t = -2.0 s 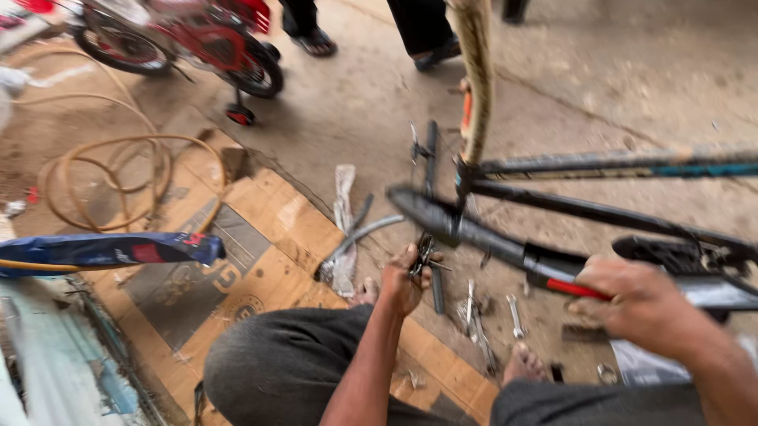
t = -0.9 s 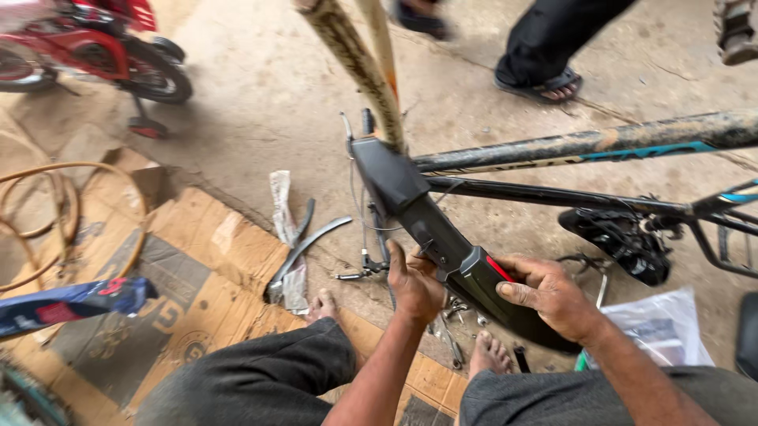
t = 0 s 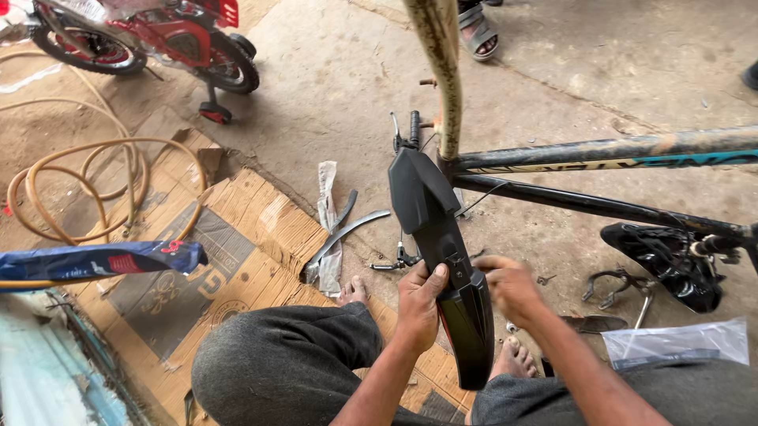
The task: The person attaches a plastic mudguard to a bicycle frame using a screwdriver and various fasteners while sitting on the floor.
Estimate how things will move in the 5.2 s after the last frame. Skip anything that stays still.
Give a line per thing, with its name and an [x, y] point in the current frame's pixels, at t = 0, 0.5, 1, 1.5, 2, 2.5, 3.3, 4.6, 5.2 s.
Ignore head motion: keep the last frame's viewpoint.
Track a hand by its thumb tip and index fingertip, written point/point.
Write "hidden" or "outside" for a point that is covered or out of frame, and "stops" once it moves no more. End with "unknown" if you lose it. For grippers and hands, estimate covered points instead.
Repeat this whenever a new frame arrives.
black plastic mudguard with red stripe: [450, 266] [434, 277] [295, 235] [333, 246] [382, 260] [385, 253] stops
left hand: [442, 266]/[451, 263] [427, 278]/[427, 268] [325, 268]/[318, 252] [340, 276]/[339, 262] [361, 266]/[374, 254] [386, 270]/[399, 261] [394, 273]/[408, 264] [392, 277]/[406, 268] [394, 279]/[408, 270]
right hand: [486, 274]/[471, 258] [518, 272]/[509, 262] [550, 280]/[551, 274] [517, 276]/[521, 269] [496, 234]/[500, 232] [411, 265]/[414, 254] [411, 268]/[417, 259] [410, 268]/[413, 260] [418, 273]/[421, 264]

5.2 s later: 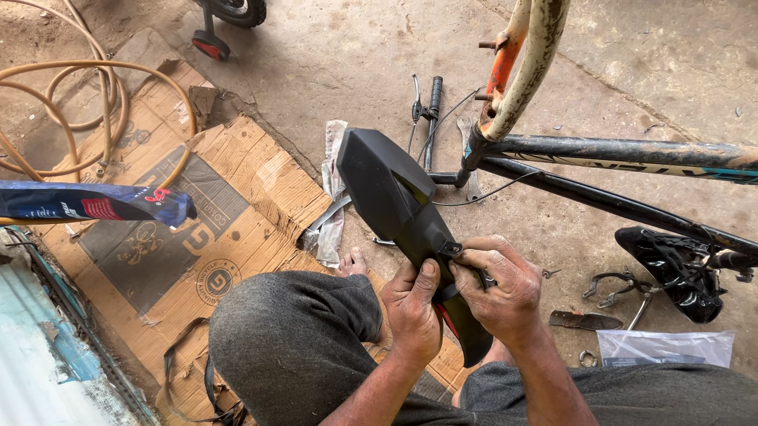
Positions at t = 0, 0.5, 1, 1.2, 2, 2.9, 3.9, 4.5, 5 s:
black plastic mudguard with red stripe: [424, 240] [425, 241] [429, 240] [433, 240] [434, 248] [440, 254] [437, 253] [433, 252] [429, 250]
small metal screw: [454, 250] [453, 249] [460, 252] [464, 257] hidden [465, 264] [461, 261] [462, 265] [451, 259]
right hand: [456, 264]/[462, 256] [453, 268]/[458, 259] [456, 266]/[458, 253] [458, 264]/[463, 255] [456, 266]/[464, 256] [463, 273]/[473, 265] [454, 268]/[464, 266] [453, 272]/[466, 266] [451, 270]/[461, 273]

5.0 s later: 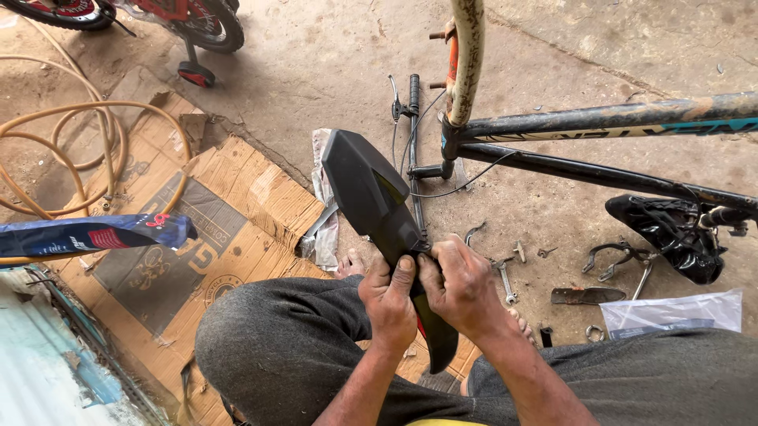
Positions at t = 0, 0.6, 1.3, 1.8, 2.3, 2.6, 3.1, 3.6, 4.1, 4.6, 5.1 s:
black plastic mudguard with red stripe: [400, 240] [410, 263] [298, 305] [313, 289] [305, 260] [383, 252] [409, 239] [408, 239] [414, 233] [404, 239] [396, 238]
red screwdriver: hidden hidden hidden outside outside [581, 417] [564, 384] [542, 369] [555, 370] [571, 353] [566, 353]
small metal screw: [423, 246] hidden hidden hidden hidden hidden [441, 272] [438, 285] [439, 277] [437, 279] [432, 276]
left hand: [407, 261]/[415, 258] [400, 254]/[391, 235] [315, 264]/[303, 248] [326, 275]/[315, 262] [341, 271]/[329, 261] [422, 288]/[407, 271] [446, 281]/[432, 271] [441, 282]/[429, 272] [438, 282]/[430, 274] [433, 276]/[422, 266] [433, 272]/[422, 270]
right hand: [424, 257]/[433, 259] [582, 260]/[585, 251] [578, 361]/[584, 356] [672, 393]/[679, 391] outside [583, 385]/[594, 385] outside/[592, 364] [580, 411]/[588, 381] outside/[597, 404] [620, 388]/[618, 353] [621, 393]/[621, 344]

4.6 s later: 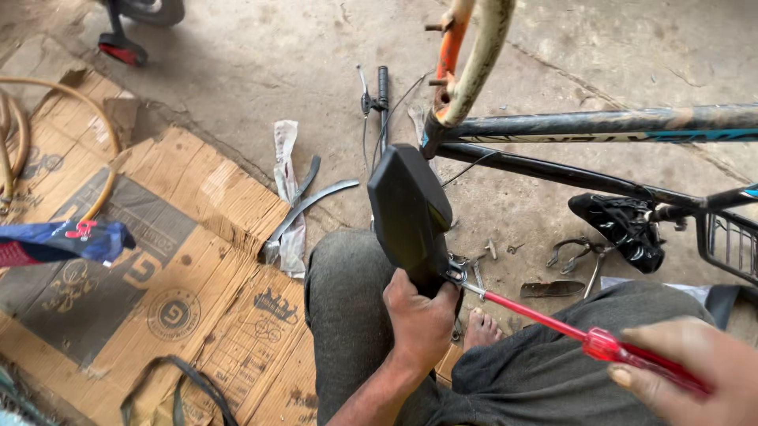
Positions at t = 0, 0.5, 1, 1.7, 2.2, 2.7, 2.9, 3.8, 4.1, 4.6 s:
black plastic mudguard with red stripe: [417, 237] [408, 235] [403, 234] [396, 234] [397, 237] [405, 238] [401, 245] [409, 238] [422, 236] [420, 242]
red screwdriver: [590, 340] [585, 340] [581, 330] [580, 325] [582, 316] [576, 311] [570, 324] [571, 321] [578, 321] [554, 305]
left hand: [451, 274]/[439, 264] [450, 270]/[438, 269] [445, 273]/[433, 272] [442, 274]/[432, 275] [445, 273]/[432, 270] [442, 279]/[433, 269] [448, 280]/[439, 276] [445, 284]/[438, 279] [448, 285]/[441, 281] [467, 292]/[453, 277]
right hand: [626, 366]/[619, 333] [626, 370]/[622, 324] [592, 358]/[591, 316] [612, 354]/[611, 311] [616, 353]/[603, 331] [617, 337]/[607, 301] [613, 361]/[589, 335] [625, 356]/[584, 323] [621, 358]/[596, 303] [593, 346]/[575, 286]

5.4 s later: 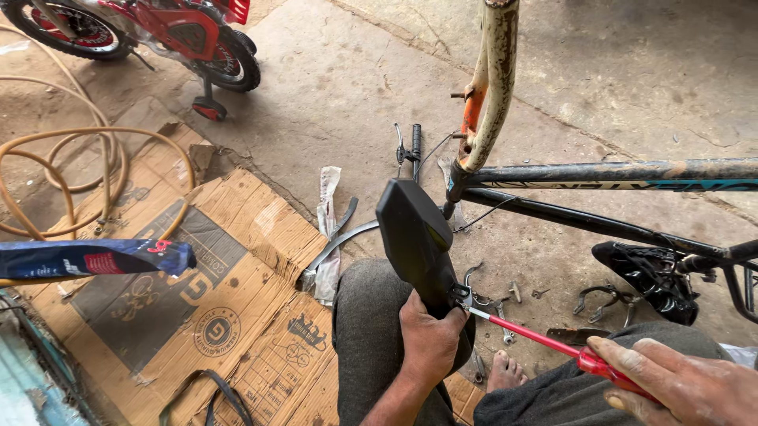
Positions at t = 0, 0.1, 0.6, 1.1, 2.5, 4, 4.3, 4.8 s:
black plastic mudguard with red stripe: [423, 258] [421, 258] [423, 254] [418, 254] [602, 257] [591, 296] [591, 297] [593, 272]
red screwdriver: [578, 355] [579, 358] [592, 372] [581, 388] [570, 357] stops
metal brake caliper: [476, 288] [476, 288] [476, 288] [476, 288] [485, 287] [514, 255] [509, 244] [535, 238]
left hand: [465, 309]/[456, 296] [462, 309]/[454, 297] [456, 305]/[447, 291] [448, 301]/[443, 287] [469, 274]/[462, 273] [501, 264]/[499, 269] [499, 255]/[497, 257] [512, 249]/[509, 246]
right hand: [617, 405]/[588, 343] [616, 407]/[590, 344] [637, 425]/[608, 362] [638, 416]/[599, 376] [619, 290]/[604, 270] [618, 315]/[593, 290] [615, 318]/[589, 289] [601, 314]/[587, 289]

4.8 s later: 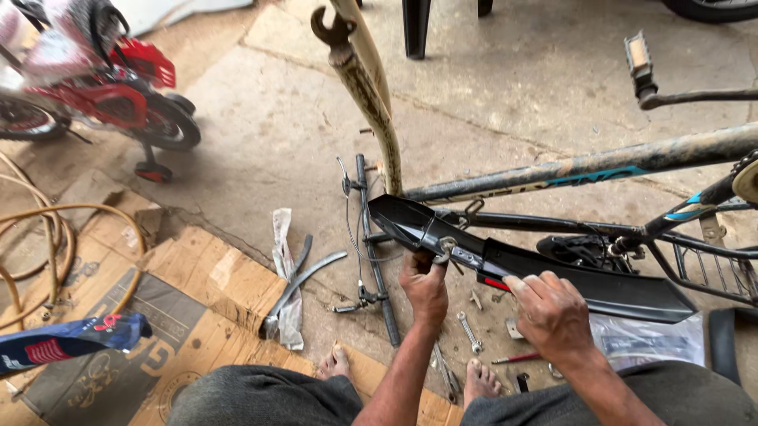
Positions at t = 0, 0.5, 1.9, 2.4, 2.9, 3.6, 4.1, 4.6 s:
black plastic mudguard with red stripe: [515, 263] [523, 258] outside [344, 64] [371, 125] [390, 138] [389, 134] [395, 132]
metal brake caliper: [450, 240] [457, 224] outside [279, 71] [331, 137] [352, 151] [355, 149] [364, 148]
left hand: [442, 253]/[438, 252] [470, 241]/[458, 232] outside [300, 84]/[269, 69] [344, 144]/[329, 134] [355, 156]/[345, 154] [357, 157]/[351, 151] [361, 156]/[353, 153]
right hand: [530, 301]/[513, 280] [550, 295]/[547, 276] outside [380, 81]/[387, 83] [402, 124]/[395, 120] [425, 150]/[424, 142] [419, 148]/[418, 142] [435, 134]/[435, 137]

